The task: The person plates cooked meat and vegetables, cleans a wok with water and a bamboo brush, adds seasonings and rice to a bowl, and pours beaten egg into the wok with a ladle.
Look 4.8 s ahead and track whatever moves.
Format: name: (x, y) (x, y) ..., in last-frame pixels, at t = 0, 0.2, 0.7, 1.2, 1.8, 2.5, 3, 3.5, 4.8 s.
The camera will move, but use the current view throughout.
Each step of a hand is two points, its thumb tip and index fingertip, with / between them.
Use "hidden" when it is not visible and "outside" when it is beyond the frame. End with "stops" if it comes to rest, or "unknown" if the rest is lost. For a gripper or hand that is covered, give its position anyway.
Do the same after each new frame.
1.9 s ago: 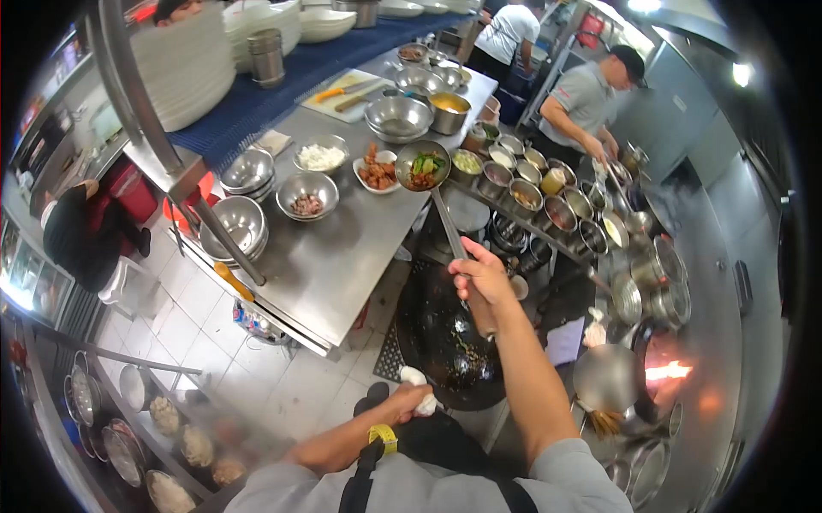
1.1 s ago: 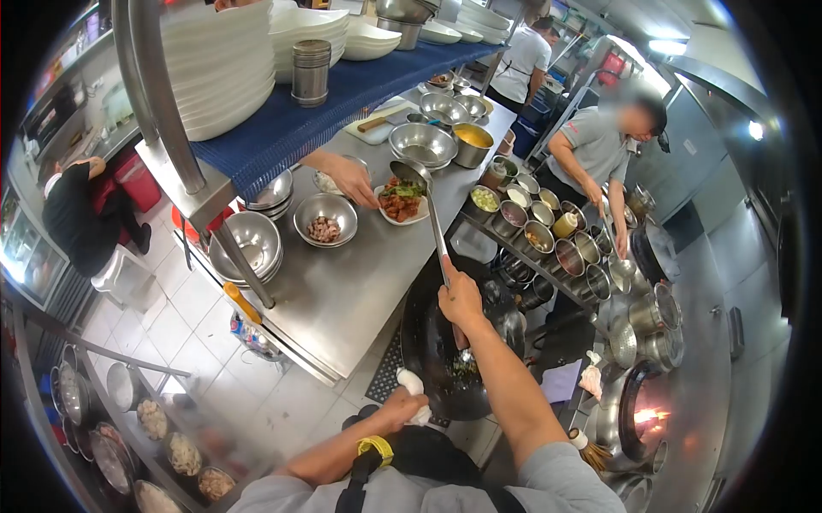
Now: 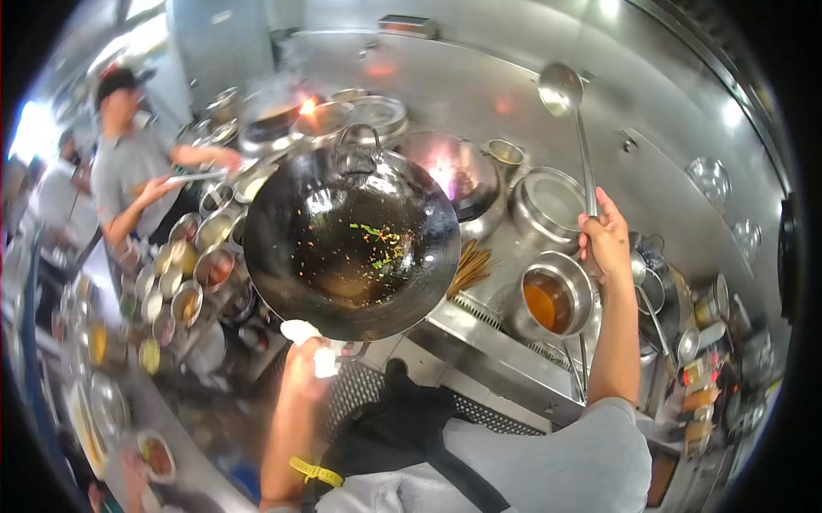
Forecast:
black wok: (352, 244) (392, 205) (425, 170) (429, 169) stops
long steel ladle: (584, 167) (589, 185) (562, 182) (461, 152) (520, 159) (509, 159) (539, 203) (527, 199) (446, 166)
white cloth: (311, 346) (351, 258) (393, 192) (386, 191) (324, 212) (356, 251) stops
bamboo brush: (467, 269) (467, 269) (467, 269) (467, 269) (467, 269) (467, 269) (467, 269) (458, 272) (425, 169)
left hand: (324, 345)/(328, 336) (360, 252)/(366, 256) (403, 189)/(401, 189) (398, 189)/(401, 192) (332, 206)/(344, 213) (364, 277)/(357, 246) (366, 274)/(358, 244) (436, 313)/(442, 282) (395, 167)/(403, 160)
right hand: (582, 223)/(595, 192) (583, 215)/(595, 198) (576, 195)/(570, 196) (484, 174)/(476, 171) (511, 202)/(530, 187) (533, 170)/(526, 174) (522, 288)/(540, 254) (501, 269)/(528, 248) (472, 196)/(467, 189)

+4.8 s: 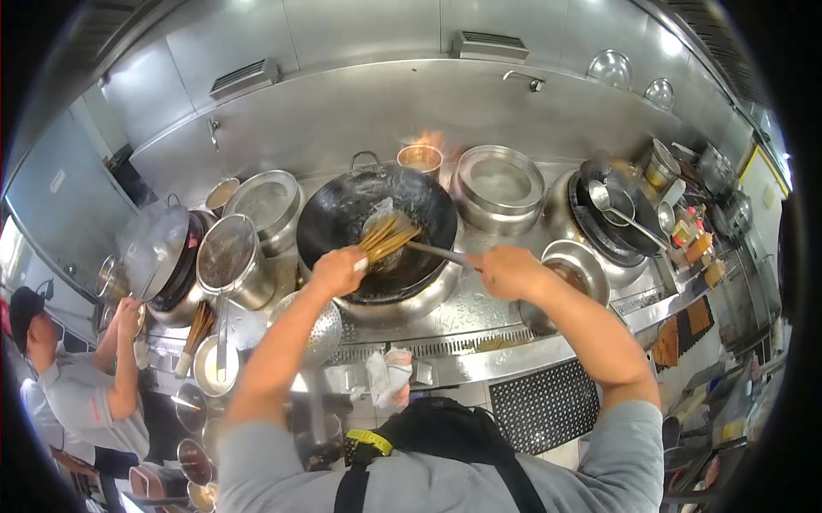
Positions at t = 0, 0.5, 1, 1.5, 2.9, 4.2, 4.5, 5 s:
black wok: (376, 228) (376, 228) (376, 228) (376, 228) (376, 228) (365, 231) (358, 234) (356, 246)
long steel ladle: (434, 251) (442, 246) (435, 238) (474, 271) hidden hidden hidden (580, 282)
white cloth: (379, 377) (379, 377) (379, 377) (379, 377) (368, 381) (323, 291) (314, 304) (314, 309)
bamboo brush: (381, 244) (370, 252) (346, 192) (365, 240) (378, 260) (413, 206) (398, 192) (510, 260)
left hand: (360, 272)/(362, 257) (349, 272)/(352, 261) (325, 219)/(323, 205) (345, 251)/(341, 245) (389, 382)/(369, 362) (331, 285)/(333, 291) (320, 297)/(321, 303) (326, 306)/(324, 310)
right hand: (490, 275)/(472, 263) (497, 259)/(489, 254) (511, 258)/(495, 241) (530, 332)/(543, 327) (413, 258)/(398, 240) (425, 217)/(425, 210) (420, 205)/(419, 192) (525, 297)/(531, 281)

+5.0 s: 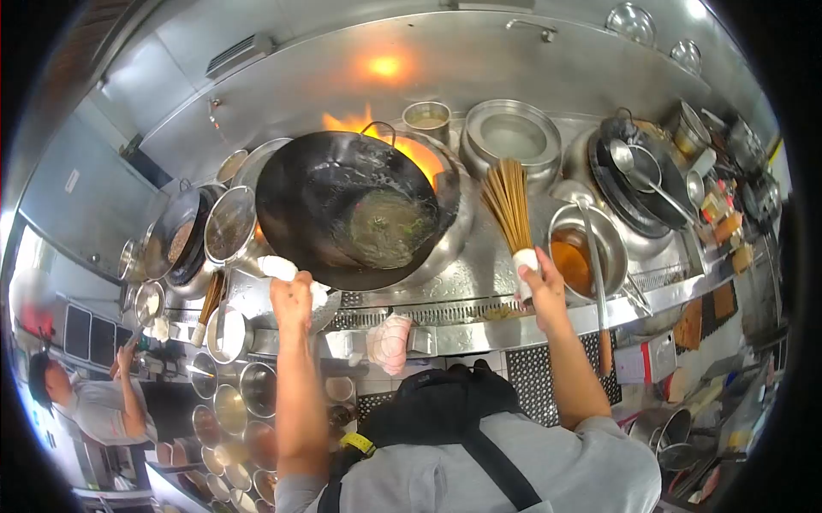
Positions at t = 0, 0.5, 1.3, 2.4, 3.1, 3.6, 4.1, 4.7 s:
black wok: (347, 210) (393, 181) (375, 191) (379, 187) (371, 185) stops
white cloth: (293, 280) (355, 263) (359, 268) (348, 265) (338, 268) (392, 331) (382, 346) (382, 346)
bamboo brush: (512, 224) (458, 165) (394, 117) (404, 131) (356, 213) (451, 294) (452, 311) (452, 311)
left hand: (305, 276)/(305, 279) (377, 282)/(334, 256) (366, 261)/(363, 264) (354, 254)/(346, 259) (346, 256)/(351, 268) (407, 342)/(394, 325) (377, 422)/(364, 416) outside
right hand: (523, 268)/(534, 249) (469, 201)/(477, 183) (406, 138)/(408, 117) (414, 155)/(418, 141) (394, 221)/(382, 202) (455, 336)/(467, 307) (418, 404)/(417, 394) (455, 373)/(453, 367)

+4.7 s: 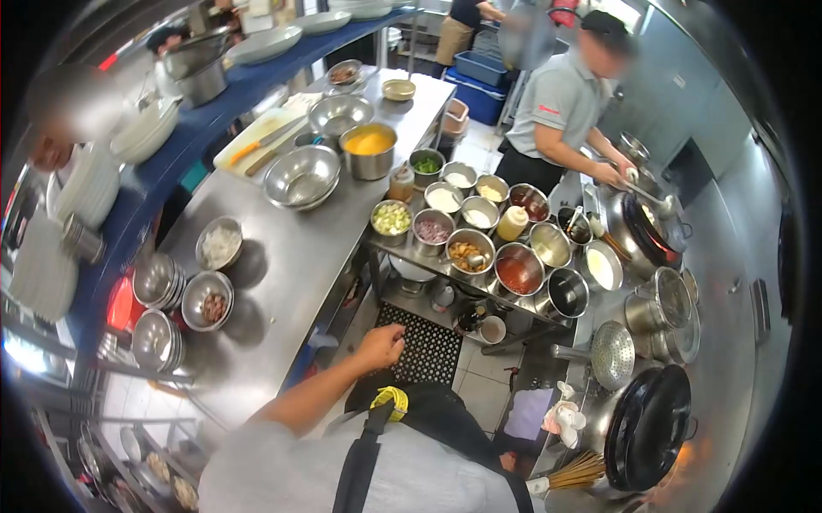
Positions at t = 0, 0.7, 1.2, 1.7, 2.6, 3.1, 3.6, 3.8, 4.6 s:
steel bowl of rice: (220, 244) (220, 244) (220, 244) (220, 244) (257, 244) (259, 250) (254, 255) (277, 242) (385, 225)
small steel spoon: hidden hidden hidden hidden (464, 208) (460, 204) (470, 189) (474, 183) (446, 192)
left hand: (402, 343)/(402, 330) (453, 376)/(457, 362) (466, 401)/(469, 387) (371, 289)/(364, 277) (291, 263)/(272, 252) (249, 274)/(248, 282) (248, 274)/(249, 276) (267, 266)/(267, 266) (357, 242)/(355, 248)
right hand: (498, 458)/(503, 458) (480, 466)/(489, 466) (480, 461)/(488, 463) (493, 453)/(495, 452) (450, 357)/(456, 351) (465, 204)/(463, 197) (491, 184)/(500, 192) (492, 163)/(499, 176) (466, 173)/(473, 188)

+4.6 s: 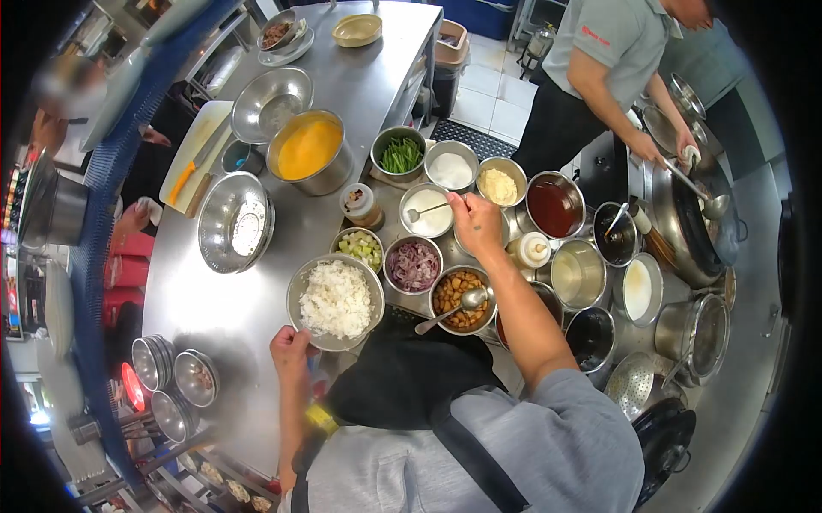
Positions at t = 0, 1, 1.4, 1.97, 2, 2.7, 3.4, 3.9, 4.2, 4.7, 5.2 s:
steel bowl of rice: (335, 301) (387, 271) (376, 271) (393, 266) (390, 266) (411, 247) (400, 264) (418, 243) (349, 285) (264, 324) (269, 319)
small steel spoon: (428, 210) (453, 162) (453, 165) (449, 164) (449, 164) (514, 173) (501, 177) (517, 181) hidden hidden hidden
left hand: (305, 331)/(304, 338) (347, 294)/(342, 304) (340, 296)/(336, 305) (353, 288)/(349, 296) (352, 289)/(348, 296) (373, 268)/(366, 276) (362, 286)/(359, 293) (381, 266)/(377, 274) (316, 312)/(317, 318) (258, 357)/(263, 359) (256, 357)/(260, 358)
right hand: (451, 195)/(464, 215) (471, 149)/(476, 162) (481, 149)/(485, 166) (472, 151)/(475, 164) (471, 151)/(474, 165) (545, 162)/(549, 179) (527, 162)/(531, 177) (553, 170)/(557, 188) (533, 178)/(540, 186) (539, 291)/(542, 285) (447, 391)/(459, 380)

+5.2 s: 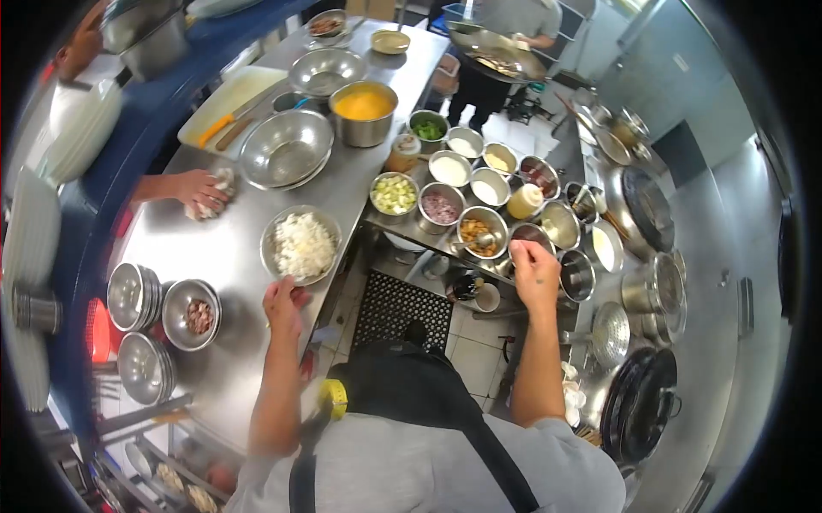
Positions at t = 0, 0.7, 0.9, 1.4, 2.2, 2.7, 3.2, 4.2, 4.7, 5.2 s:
long steel ladle: hidden hidden hidden hidden outside outside outside (626, 495) outside outside
left hand: (289, 276)/(290, 281) (187, 345)/(174, 346) (184, 339)/(177, 345) (172, 315)/(159, 309) (587, 388)/(588, 384) (606, 418)/(608, 417) (613, 392)/(614, 392) (603, 399)/(603, 399) (587, 451)/(589, 451) (581, 436)/(585, 433)
right hand: (518, 243)/(518, 244) (494, 227)/(494, 228) (481, 230)/(483, 231) (505, 291)/(507, 294) outside outside outside (603, 501)/(607, 506) outside outside

